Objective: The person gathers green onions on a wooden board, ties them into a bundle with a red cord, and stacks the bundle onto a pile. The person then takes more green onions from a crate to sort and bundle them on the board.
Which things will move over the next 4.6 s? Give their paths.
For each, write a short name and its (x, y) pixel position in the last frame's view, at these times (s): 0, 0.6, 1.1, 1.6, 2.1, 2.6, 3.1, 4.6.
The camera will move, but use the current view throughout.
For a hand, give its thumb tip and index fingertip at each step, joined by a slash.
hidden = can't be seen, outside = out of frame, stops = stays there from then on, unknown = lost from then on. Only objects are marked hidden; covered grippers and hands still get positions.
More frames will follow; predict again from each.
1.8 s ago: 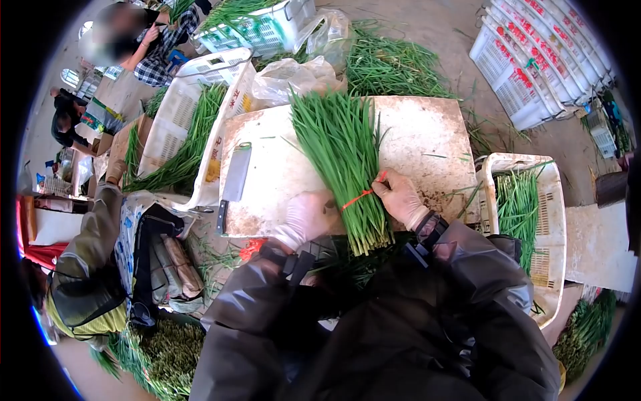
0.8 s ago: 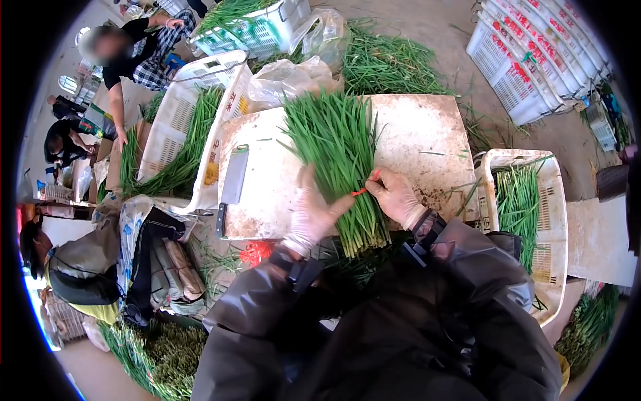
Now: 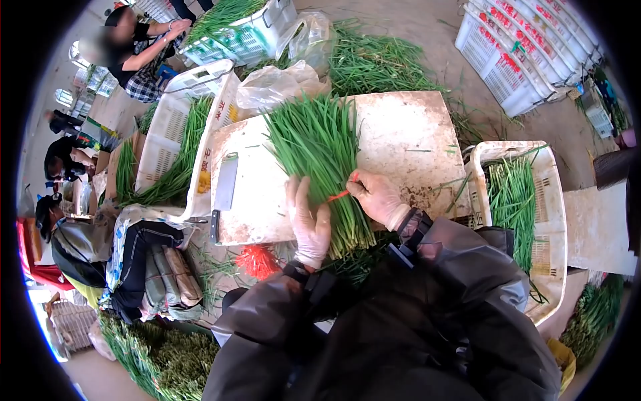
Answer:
bundle of green onions: (324, 168) (325, 168) (322, 171) (316, 171) (308, 165) (309, 188) (311, 189) (312, 194)
red cord: (340, 194) (344, 190) (345, 191) (328, 196) (349, 177) (349, 192) (353, 194) (352, 208)
left hand: (323, 207)/(306, 179) (354, 212)/(330, 173) (330, 202)/(314, 176) (307, 197)/(306, 191) (323, 208)/(322, 161) (341, 201)/(345, 173) (348, 204)/(349, 172) (358, 231)/(351, 182)
right hand: (349, 185)/(353, 183) (356, 174)/(360, 173) (362, 173)/(365, 176) (346, 166)/(350, 160) (335, 220)/(332, 211) (330, 244)/(329, 237) (348, 241)/(342, 227) (402, 202)/(384, 197)

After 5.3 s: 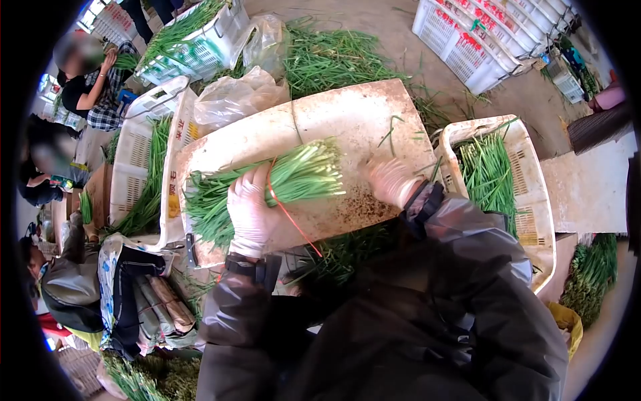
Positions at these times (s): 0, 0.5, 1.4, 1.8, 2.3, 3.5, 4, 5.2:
bundle of green onions: (260, 188) (252, 213) (231, 222) (237, 218) (235, 222) (221, 229) (228, 224) (241, 216)
red cord: (275, 197) (294, 225) (281, 241) (287, 242) (287, 244) (285, 247) (281, 261) (291, 240)
left hand: (280, 196)/(268, 161) (296, 230)/(291, 195) (276, 246)/(271, 217) (216, 247)/(209, 238) (215, 247)/(214, 243) (200, 248)/(191, 241) (265, 238)/(257, 228) (225, 243)/(219, 236)
right hand: (377, 181)/(370, 171) (319, 194)/(325, 168) (268, 219)/(268, 202) (278, 223)/(278, 206) (277, 225)/(277, 210) (248, 225)/(254, 217) (252, 238)/(250, 233) (296, 251)/(275, 191)

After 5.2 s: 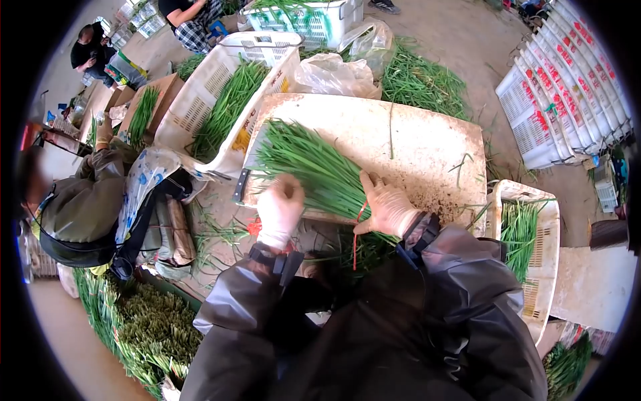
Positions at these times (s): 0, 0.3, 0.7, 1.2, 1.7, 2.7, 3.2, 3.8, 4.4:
bundle of green onions: (325, 175) (328, 178) (328, 185) (342, 104) (347, 110) (326, 174) (316, 166) (318, 170) (317, 163)
red cord: (361, 215) (366, 203) (348, 216) (336, 215) (337, 228) (324, 174) (314, 172) (315, 182) (323, 178)
left hand: (301, 191)/(297, 183) (351, 236)/(344, 234) (340, 200)/(338, 187) (355, 180)/(349, 161) (345, 188)/(342, 184) (306, 167)/(342, 172) (293, 159)/(327, 158) (294, 165)/(325, 164) (302, 164)/(321, 161)
right hand: (360, 227)/(367, 168) (361, 213)/(368, 164) (351, 223)/(341, 202) (344, 195)/(351, 128) (354, 178)/(351, 159) (369, 163)/(357, 178) (348, 190)/(346, 176) (352, 197)/(350, 189) (366, 229)/(371, 220)

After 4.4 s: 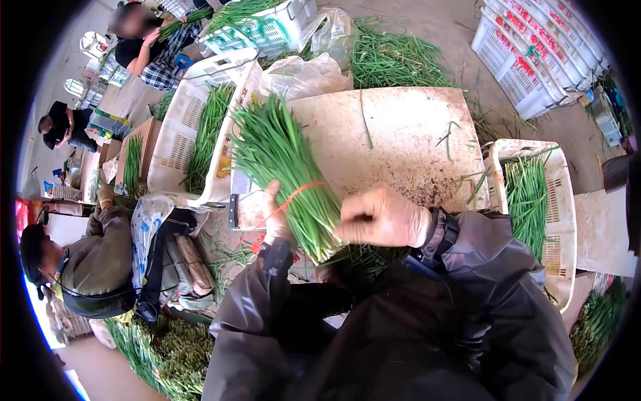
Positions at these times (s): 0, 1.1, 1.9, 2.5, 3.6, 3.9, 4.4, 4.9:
bundle of green onions: (290, 175) (306, 169) (304, 169) (300, 170) (304, 192) stops
red cord: (301, 189) (339, 179) (338, 177) (333, 178) (345, 211) (348, 220) stops
left hand: (274, 182)/(296, 172) (305, 188)/(295, 182) (338, 189)/(302, 170) (337, 194)/(299, 172) (339, 183)/(338, 174) (343, 194)/(341, 164) (340, 195)/(341, 165) (343, 197)/(353, 162)
right hand: (340, 239)/(346, 226) (355, 195)/(355, 185) (359, 186)/(359, 164) (334, 158)/(334, 161) (331, 226)/(332, 222) (371, 166)/(375, 156) (388, 171)/(395, 157) (385, 155)/(391, 150)

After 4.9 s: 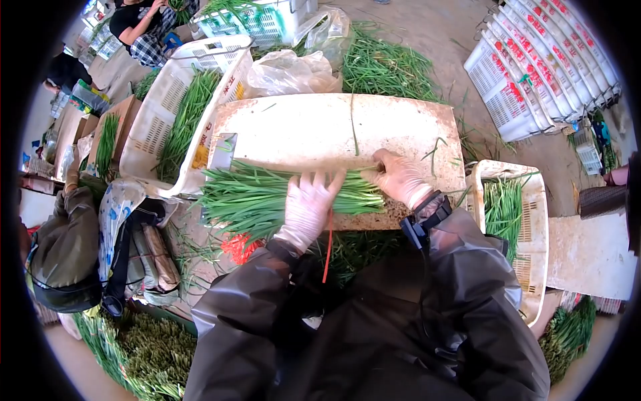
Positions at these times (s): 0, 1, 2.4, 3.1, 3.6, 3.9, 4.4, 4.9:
bundle of green onions: (288, 194) (288, 196) (288, 194) (290, 185) (286, 180) (287, 180) (287, 179) (292, 177)
red cord: (330, 231) (332, 230) (332, 223) (330, 207) (330, 184) (330, 190) (329, 193) (335, 193)
left hand: (325, 203)/(341, 169) (332, 214)/(345, 170) (331, 212)/(337, 170) (329, 201)/(329, 161) (331, 187)/(334, 148) (331, 188)/(338, 149) (329, 189)/(344, 151) (332, 189)/(345, 154)
right hand: (373, 165)/(379, 160) (377, 178)/(373, 170) (384, 157)/(376, 144) (380, 139)/(371, 135) (376, 171)/(375, 156) (372, 173)/(367, 156) (370, 168)/(367, 165) (399, 133)/(396, 120)

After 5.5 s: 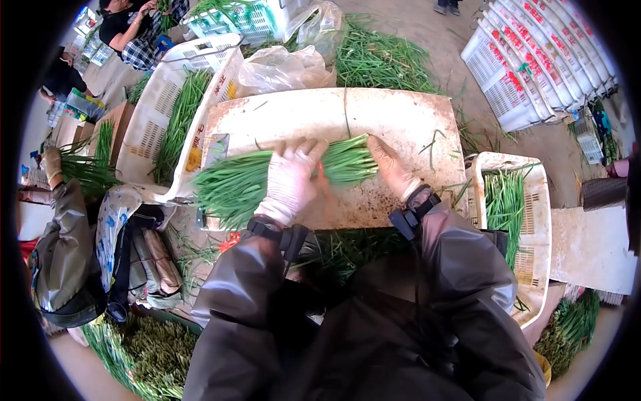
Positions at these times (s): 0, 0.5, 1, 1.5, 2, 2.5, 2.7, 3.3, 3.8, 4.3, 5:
bundle of green onions: (280, 175) (279, 164) (274, 173) (262, 182) (260, 187) (265, 199) (265, 200) (264, 199) (265, 199) (275, 200) (278, 204)
red cord: (320, 174) (318, 151) (318, 163) (316, 184) (310, 163) (303, 183) (312, 187) (319, 223) (313, 208) (328, 215) (344, 223)
left hand: (324, 179)/(324, 143) (320, 163)/(312, 135) (322, 173)/(316, 149) (313, 178)/(311, 161) (319, 188)/(316, 167) (326, 199)/(321, 177) (323, 194)/(320, 180) (335, 209)/(334, 193) (334, 207)/(335, 196) (335, 199)/(336, 183) (339, 212)/(331, 175)
right hand: (370, 139)/(365, 137) (376, 138)/(377, 133) (327, 167)/(320, 148) (323, 178)/(314, 169) (317, 183)/(322, 183) (306, 189)/(314, 197) (314, 194)/(310, 193) (327, 229)/(336, 232) (317, 229)/(327, 234) (313, 241)/(324, 245) (354, 223)/(349, 169)

